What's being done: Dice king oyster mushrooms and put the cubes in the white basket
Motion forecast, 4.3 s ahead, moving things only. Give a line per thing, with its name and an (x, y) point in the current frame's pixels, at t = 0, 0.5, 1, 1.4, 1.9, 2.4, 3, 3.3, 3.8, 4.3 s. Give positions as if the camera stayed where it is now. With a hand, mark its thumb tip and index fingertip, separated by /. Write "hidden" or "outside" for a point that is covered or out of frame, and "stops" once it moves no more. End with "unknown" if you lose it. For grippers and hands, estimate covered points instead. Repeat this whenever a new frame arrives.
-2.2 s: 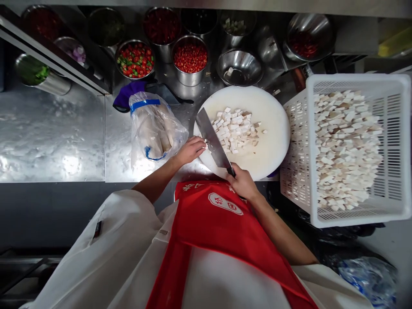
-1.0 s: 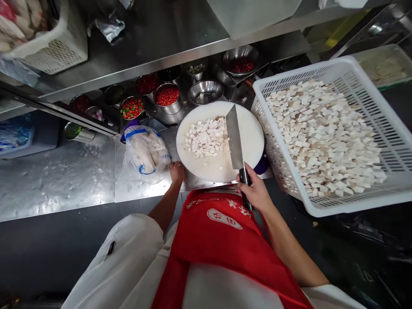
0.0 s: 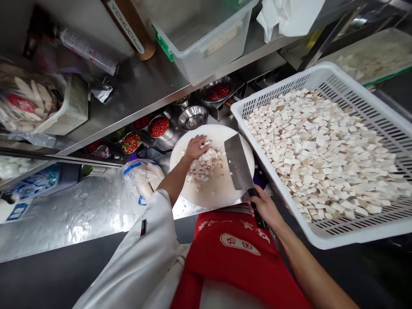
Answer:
cleaver with black handle: (240, 167) (213, 163) (219, 164) (336, 129) (360, 181) (241, 192) (206, 192) (223, 188) (336, 162) (256, 172)
bunch of diced mushroom cubes: (207, 161) (210, 159) (218, 151) (324, 113) hidden hidden hidden hidden hidden hidden
bunch of diced mushroom cubes: hidden (189, 164) (189, 164) (189, 164) (189, 164) (198, 168) (197, 164) (214, 160) (327, 131) hidden
left hand: (210, 146)/(207, 137) (216, 145)/(214, 138) (227, 127)/(222, 125) (333, 95)/(330, 90) (279, 120)/(278, 113) (195, 170)/(189, 161) (205, 172)/(198, 167) (218, 167)/(212, 160) (349, 139)/(347, 125) (201, 132)/(199, 130)
right hand: (250, 199)/(248, 189) (206, 185)/(216, 186) (222, 185)/(231, 183) (327, 159)/(338, 154) (362, 236)/(362, 232) (244, 213)/(251, 220) (205, 207)/(213, 211) (223, 209)/(233, 215) (330, 183)/(343, 182) (263, 197)/(269, 206)

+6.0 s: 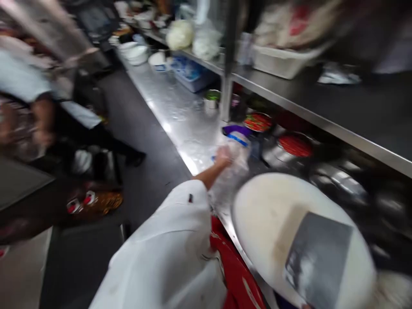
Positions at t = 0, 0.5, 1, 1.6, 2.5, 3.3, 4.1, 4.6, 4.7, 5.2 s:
cleaver with black handle: hidden hidden (289, 252) (324, 256) (293, 235) (278, 231) (275, 209) (277, 238) (281, 236) (276, 233)
king oyster mushroom: hidden (231, 161) (208, 195) (292, 227) (266, 214) stops
left hand: (238, 148)/(233, 151) (235, 152)/(234, 151) (205, 191)/(212, 199) (284, 219)/(303, 219) (270, 221)/(268, 219) (268, 218)/(265, 217) (267, 217)/(264, 218) (266, 219)/(264, 216) (259, 224)/(265, 218) (258, 228)/(260, 215)

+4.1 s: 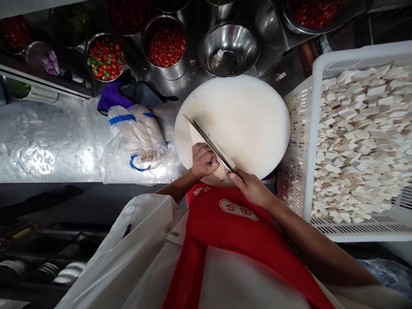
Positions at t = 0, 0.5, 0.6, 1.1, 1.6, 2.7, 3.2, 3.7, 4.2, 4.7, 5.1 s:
cleaver with black handle: (210, 145) (231, 162) (232, 158) (224, 169) (217, 159) (215, 173) (216, 168) (216, 154) (225, 149) (222, 171) (216, 156)
left hand: (213, 156)/(213, 158) (213, 161)/(211, 158) (213, 169)/(212, 159) (216, 169)/(210, 157) (216, 169)/(211, 158) (212, 170)/(208, 162) (214, 170)/(208, 161) (216, 167)/(214, 156) (215, 169)/(214, 156) stops
right hand: (228, 175)/(228, 181) (260, 193)/(262, 206) (259, 193)/(258, 202) (255, 217)/(250, 213) (233, 191)/(233, 195) (238, 220)/(238, 223) (236, 214)/(238, 223) (234, 188)/(234, 198) (243, 189)/(242, 200) (244, 217)/(242, 223) (231, 189)/(231, 200)

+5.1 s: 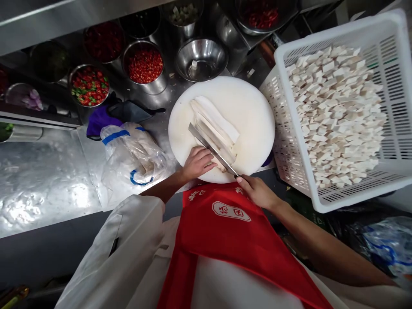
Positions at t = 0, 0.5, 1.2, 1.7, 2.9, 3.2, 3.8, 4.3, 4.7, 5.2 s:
cleaver with black handle: (214, 151) (225, 142) (262, 155) (227, 149) (208, 143) (213, 147) (200, 142) (214, 153) (209, 149) (206, 149)
king oyster mushroom: (210, 149) (220, 155) (217, 173) (201, 161) (198, 149) (202, 158) (192, 153) (200, 156) (200, 158) (196, 154)
left hand: (215, 165)/(212, 158) (212, 158)/(213, 151) (200, 157)/(208, 150) (196, 154)/(207, 146) (215, 160)/(210, 153) (214, 161)/(210, 154) (214, 161)/(209, 156) (212, 161)/(208, 156) stops
right hand: (237, 177)/(240, 190) (246, 184)/(239, 175) (270, 201)/(266, 189) (250, 179)/(243, 169) (236, 170)/(234, 168) (240, 175)/(237, 171) (227, 168)/(227, 165) (241, 179)/(236, 172) (239, 178)/(234, 173) (230, 177)/(227, 172)

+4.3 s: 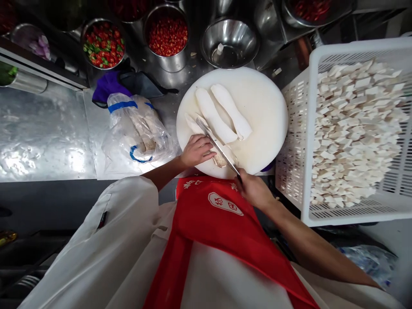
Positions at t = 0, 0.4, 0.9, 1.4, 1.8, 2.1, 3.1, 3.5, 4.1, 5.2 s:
cleaver with black handle: (219, 146) (216, 140) (212, 140) (220, 143) (310, 137) (304, 171) (234, 152) (223, 138) (226, 131) (213, 132)
king oyster mushroom: (209, 143) (208, 142) (209, 142) (212, 142) (234, 129) stops
long mushroom slices: (223, 113) (223, 113) (223, 113) (223, 113) (229, 114) (233, 116) (213, 107) (209, 143) (208, 133) (208, 136)
left hand: (215, 154)/(212, 148) (213, 155)/(211, 149) (212, 155)/(211, 149) (216, 156)/(214, 147) (211, 126)/(222, 122) (217, 110)/(223, 111) (204, 100)/(209, 90) (209, 160)/(211, 148) (204, 139)/(199, 126) (206, 135)/(202, 125)
right hand: (240, 177)/(236, 170) (239, 175)/(235, 170) (229, 173)/(227, 167) (235, 181)/(224, 165) (287, 192)/(290, 201) (285, 206)/(284, 211) (242, 171)/(236, 166) (239, 168)/(233, 158) (238, 169)/(237, 163) (228, 164)/(230, 163)

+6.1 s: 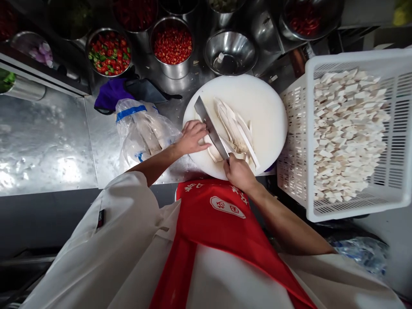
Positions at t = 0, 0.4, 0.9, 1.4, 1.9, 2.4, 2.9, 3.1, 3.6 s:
cleaver with black handle: (211, 130) (218, 142) (219, 152) (218, 154) (280, 161) (281, 191) (280, 175) (280, 173) (276, 168)
king oyster mushroom: (236, 130) (236, 130) (236, 130) (236, 130) (235, 136) (241, 138) (232, 140) (225, 142) (231, 141)
left hand: (212, 148)/(209, 138) (214, 160)/(213, 149) (209, 161)/(209, 158) (212, 160)/(214, 156) (217, 148)/(246, 138) (225, 147)/(256, 136) (214, 147)/(245, 135) (200, 150)/(229, 142) (214, 149)/(242, 139)
right hand: (224, 160)/(224, 160) (233, 172)/(233, 170) (238, 186)/(236, 184) (230, 180)/(226, 170) (273, 204)/(268, 193) (267, 218)/(260, 212) (271, 203)/(265, 197) (273, 200)/(267, 194) (268, 194)/(263, 188)

